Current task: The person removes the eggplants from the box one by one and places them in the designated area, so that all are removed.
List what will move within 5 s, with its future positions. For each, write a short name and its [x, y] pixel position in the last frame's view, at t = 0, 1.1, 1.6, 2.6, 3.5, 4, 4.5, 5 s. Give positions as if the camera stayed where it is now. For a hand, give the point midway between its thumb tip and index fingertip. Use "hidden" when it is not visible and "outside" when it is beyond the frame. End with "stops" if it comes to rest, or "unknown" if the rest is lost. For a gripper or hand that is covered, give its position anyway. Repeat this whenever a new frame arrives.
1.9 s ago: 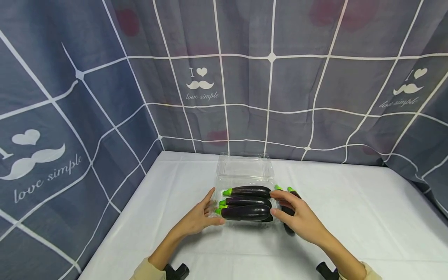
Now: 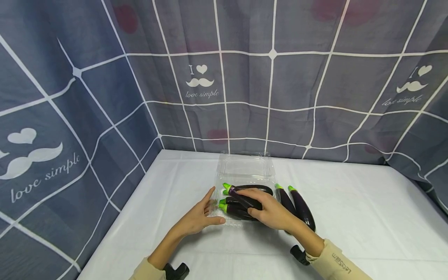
dark purple eggplant with green stem: [245, 199] [253, 192] [257, 196] [270, 197] [302, 208] [325, 213] [328, 214] [324, 215]
right hand: [240, 204] [247, 197] [251, 196] [264, 196] [299, 207] [321, 210] [324, 210] [321, 211]

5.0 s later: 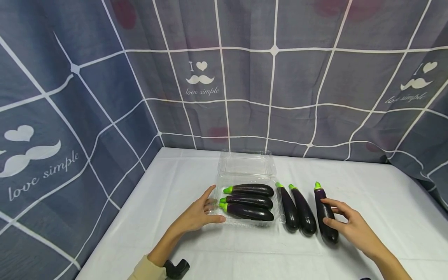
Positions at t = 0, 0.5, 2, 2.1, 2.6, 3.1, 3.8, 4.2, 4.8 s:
right hand: [322, 210] [319, 209] [319, 212] [320, 212] [322, 212] [323, 212] [323, 212] [322, 208] [297, 196]

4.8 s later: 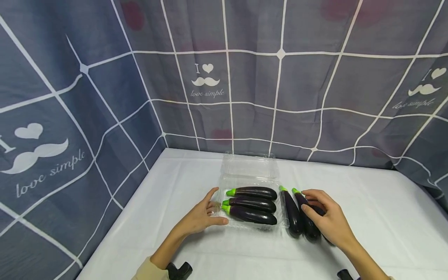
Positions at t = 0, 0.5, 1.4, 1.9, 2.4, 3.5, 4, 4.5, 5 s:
right hand: [301, 200] [279, 201] [251, 191] [250, 190] [250, 192] [249, 190] [249, 192] [248, 192] [249, 187]

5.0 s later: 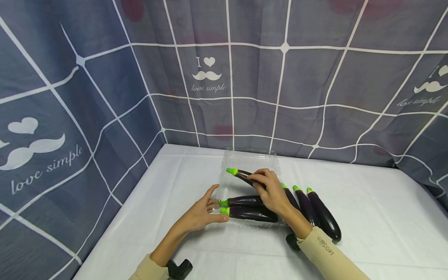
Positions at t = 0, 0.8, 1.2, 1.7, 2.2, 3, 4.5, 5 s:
dark purple eggplant with green stem: [252, 180] [260, 188] [263, 188] [265, 187] [265, 188] [274, 193] [338, 212] [346, 216]
right hand: [249, 183] [258, 181] [259, 182] [258, 185] [259, 186] [269, 193] [333, 208] [340, 212]

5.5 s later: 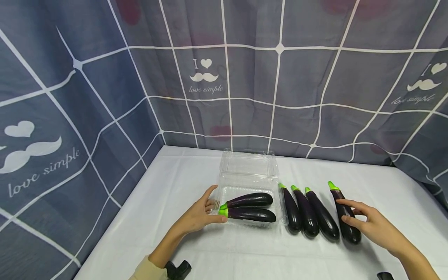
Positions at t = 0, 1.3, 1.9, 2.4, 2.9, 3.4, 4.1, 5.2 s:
right hand: [339, 211] [338, 211] [337, 215] [336, 215] [335, 215] [336, 213] [343, 204] [300, 200]

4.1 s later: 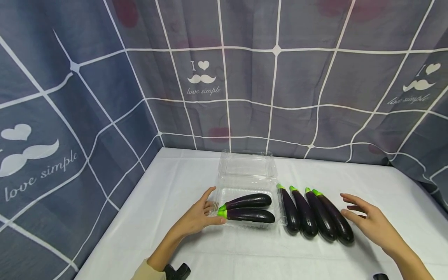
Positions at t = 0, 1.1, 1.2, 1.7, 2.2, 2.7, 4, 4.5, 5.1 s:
right hand: [341, 204] [298, 200] [295, 200] [278, 202] [266, 200] [250, 199] [239, 202] stops

